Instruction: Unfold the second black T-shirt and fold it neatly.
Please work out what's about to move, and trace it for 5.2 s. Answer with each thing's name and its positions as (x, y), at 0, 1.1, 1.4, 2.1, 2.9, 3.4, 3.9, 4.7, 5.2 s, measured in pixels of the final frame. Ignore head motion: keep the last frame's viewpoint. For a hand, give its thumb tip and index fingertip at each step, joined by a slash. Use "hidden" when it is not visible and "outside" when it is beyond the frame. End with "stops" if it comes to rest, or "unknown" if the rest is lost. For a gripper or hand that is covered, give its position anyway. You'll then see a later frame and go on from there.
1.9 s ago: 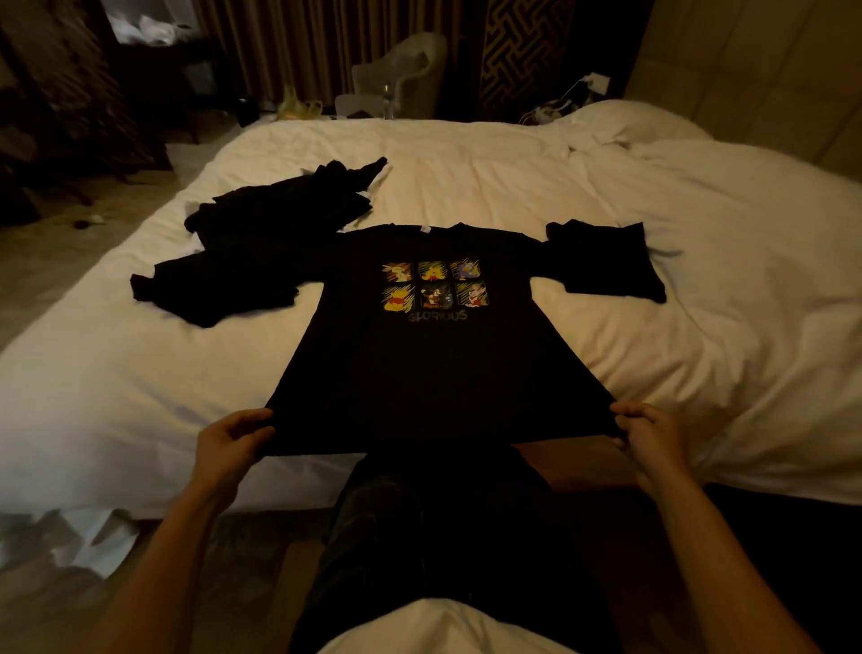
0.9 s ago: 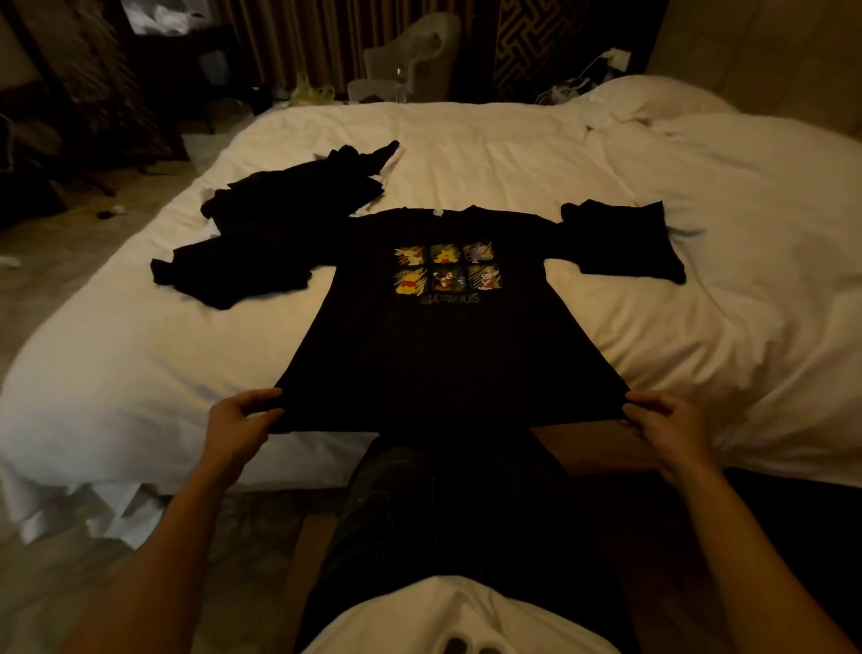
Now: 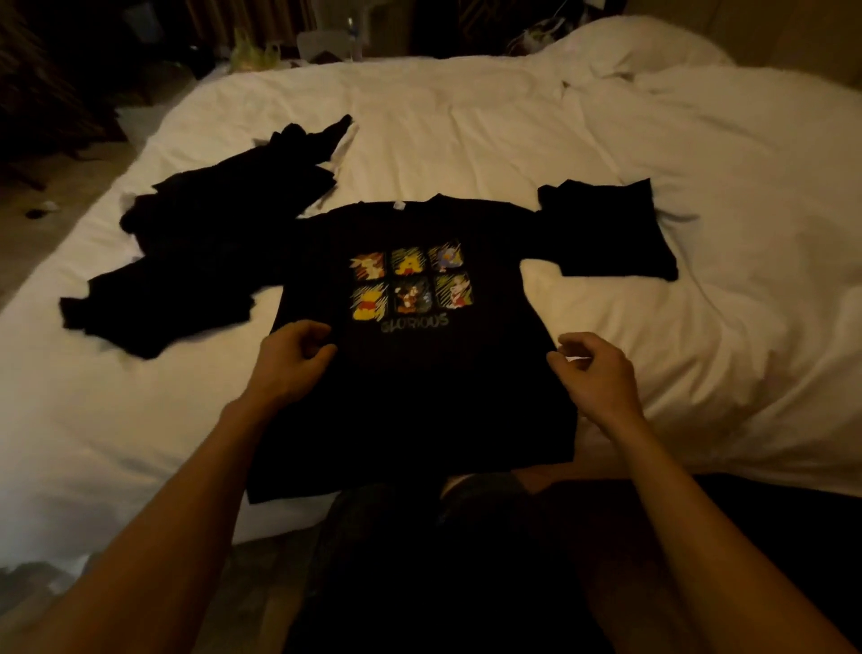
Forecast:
black T-shirt with Winnie the Pooh print: (415, 337) (435, 255) (441, 247) (439, 279) (423, 336) (417, 328) (417, 328) (398, 305) (399, 297)
left hand: (333, 347)/(328, 328) (575, 221)/(578, 208) (589, 209)/(589, 209) (496, 148)/(494, 149) (456, 241)/(446, 222) (405, 222)/(394, 198) (219, 247)/(213, 234) (188, 235)/(185, 234) (189, 211)/(190, 209)
right hand: (552, 353)/(558, 340) (582, 258)/(593, 264) (593, 254)/(603, 256) (515, 195)/(519, 186) (459, 239)/(477, 227) (429, 218)/(443, 199) (269, 265)/(269, 245) (203, 280)/(202, 275) (220, 250)/(222, 248)

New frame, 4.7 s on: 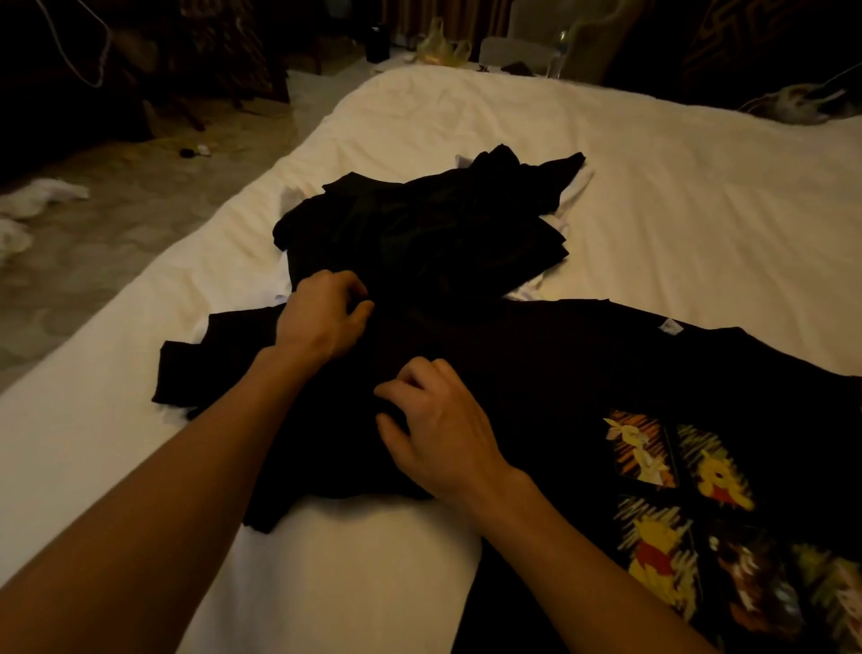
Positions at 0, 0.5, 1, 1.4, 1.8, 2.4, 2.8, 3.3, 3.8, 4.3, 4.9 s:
black T-shirt with Winnie the Pooh print: (673, 539) (696, 543) (683, 566) (654, 575) (654, 583) (654, 583) (654, 583) (654, 583) (650, 571) (675, 600) (702, 648)
left hand: (370, 299)/(364, 293) (388, 270)/(391, 267) (580, 255)/(579, 251) (608, 314)/(607, 314) (640, 359)/(615, 321) (649, 388)/(602, 334) (697, 476)/(628, 395) outside/(523, 642) outside outside outside
right hand: (383, 410)/(379, 392) (433, 376)/(437, 372) (639, 379)/(657, 392) (674, 425)/(685, 438) (738, 404)/(729, 376) (724, 393)/(731, 361) (797, 524)/(798, 460) outside outside outside outside

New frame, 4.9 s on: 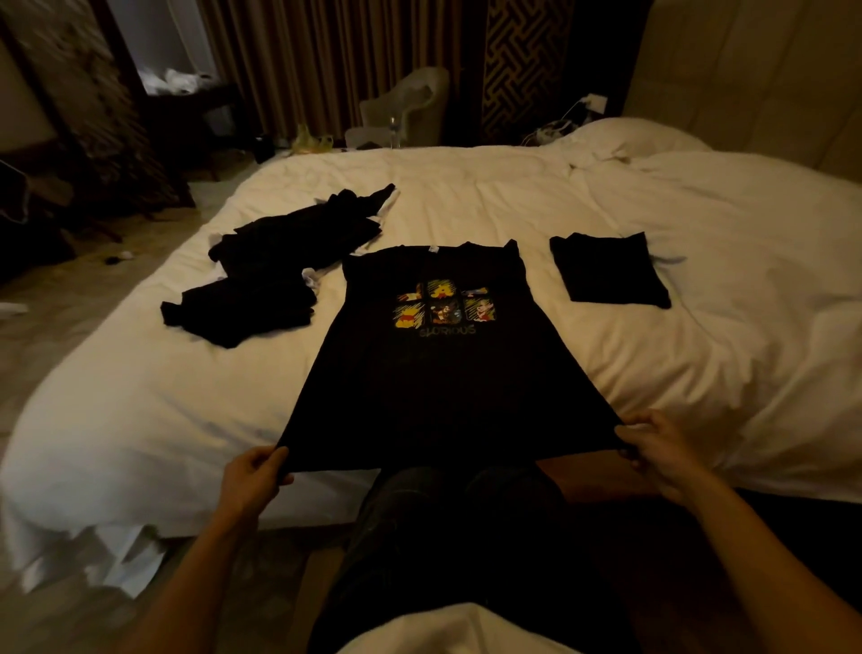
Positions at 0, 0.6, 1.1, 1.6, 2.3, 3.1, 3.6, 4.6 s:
black T-shirt with Winnie the Pooh print: (444, 353) (444, 352) (445, 336) (442, 323) (442, 309) (443, 317) (440, 285) (438, 277)
left hand: (281, 450)/(286, 453) (278, 447)/(291, 447) (264, 416)/(274, 394) (282, 321)/(283, 321) (332, 253)/(335, 253) (351, 246)/(344, 247) (352, 276)/(341, 290) (327, 316)/(326, 315)
right hand: (616, 433)/(625, 427) (616, 448)/(610, 441) (620, 394)/(623, 373) (611, 303)/(610, 302) (561, 249)/(563, 252) (529, 238)/(536, 243) (533, 274)/(542, 284) (549, 303)/(550, 302)

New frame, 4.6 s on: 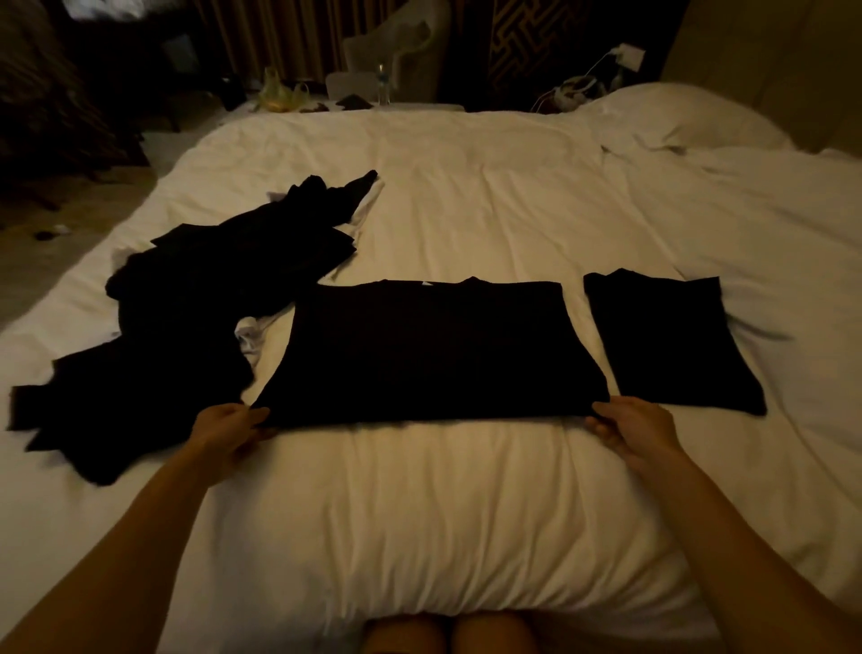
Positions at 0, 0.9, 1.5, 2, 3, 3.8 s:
black T-shirt with Winnie the Pooh print: (431, 353) (456, 464) (428, 471) (435, 450) (495, 444) (537, 447)
left hand: (264, 417)/(262, 419) (242, 562)/(238, 547) (256, 450)/(253, 445) (291, 376)/(274, 400) (394, 310)/(387, 304) (564, 333)/(553, 325)
right hand: (593, 408)/(594, 402) (660, 538)/(658, 529) (459, 528)/(463, 519) (243, 590)/(262, 543) (462, 493)/(467, 512) (639, 512)/(646, 518)

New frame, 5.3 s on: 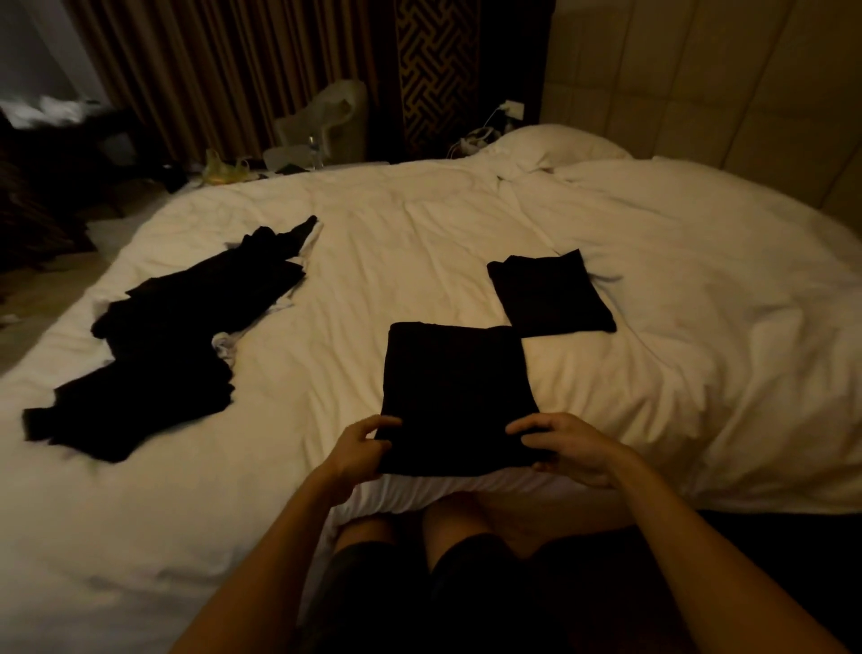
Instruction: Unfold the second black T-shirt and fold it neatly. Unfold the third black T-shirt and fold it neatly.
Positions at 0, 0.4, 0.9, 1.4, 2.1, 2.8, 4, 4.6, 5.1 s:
black T-shirt with Winnie the Pooh print: (455, 401) (485, 353) (573, 346) (550, 238) (550, 281) (540, 292) stops
black T-shirt with pale print: (182, 321) (182, 321) (182, 321) (182, 321) (182, 321) (182, 321) (182, 321) (175, 324) (229, 293)
left hand: (380, 447)/(401, 426) (432, 326)/(430, 323) (518, 276)/(517, 270) (506, 190)/(501, 185) (517, 309)/(512, 305) (503, 311)/(488, 307) (149, 412)/(139, 404) (86, 379)/(98, 379) (142, 344)/(144, 340)
right hand: (523, 441)/(507, 432) (562, 329)/(561, 311) (626, 283)/(628, 266) (590, 190)/(593, 173) (591, 313)/(589, 302) (594, 296)/(597, 287) (208, 402)/(200, 398) (281, 309)/(272, 309) (368, 234)/(354, 231)

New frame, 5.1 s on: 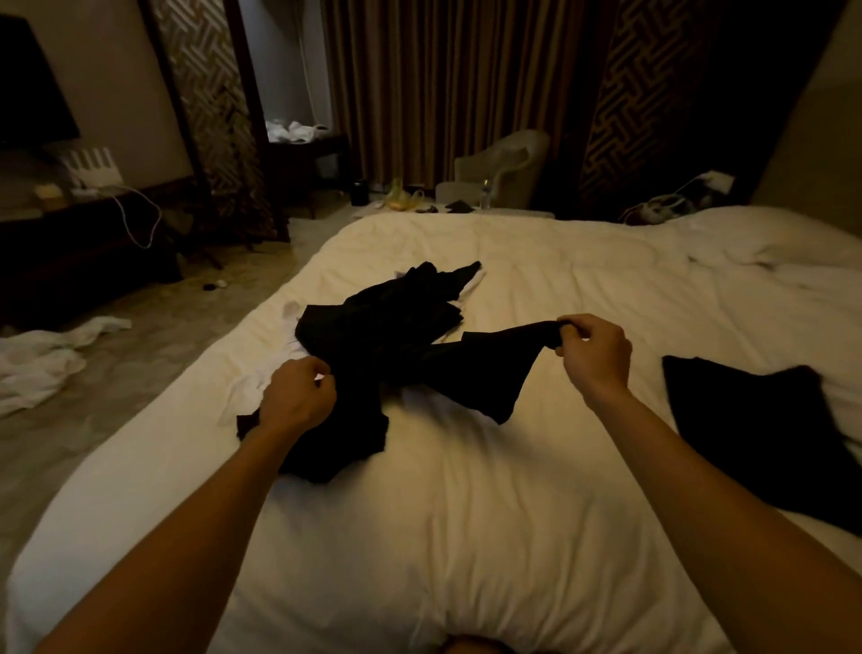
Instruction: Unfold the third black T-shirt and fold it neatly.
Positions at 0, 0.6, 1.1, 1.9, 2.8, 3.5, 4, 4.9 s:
black T-shirt with pale print: (411, 351) (446, 327) (453, 303) (504, 424) (518, 476) (518, 398) (540, 475) (447, 508)
left hand: (327, 378)/(327, 372) (547, 367)/(491, 315) (466, 278)/(477, 284) (505, 340)/(518, 329) (416, 410)/(422, 408) (454, 295)/(460, 300) (540, 336)/(535, 367) (387, 401)/(395, 394)
right hand: (568, 328)/(553, 321) (580, 243)/(566, 235) (688, 162)/(682, 150) (549, 391)/(545, 326) (520, 431)/(516, 425) (651, 286)/(645, 294) (570, 333)/(582, 324) (456, 407)/(438, 394)

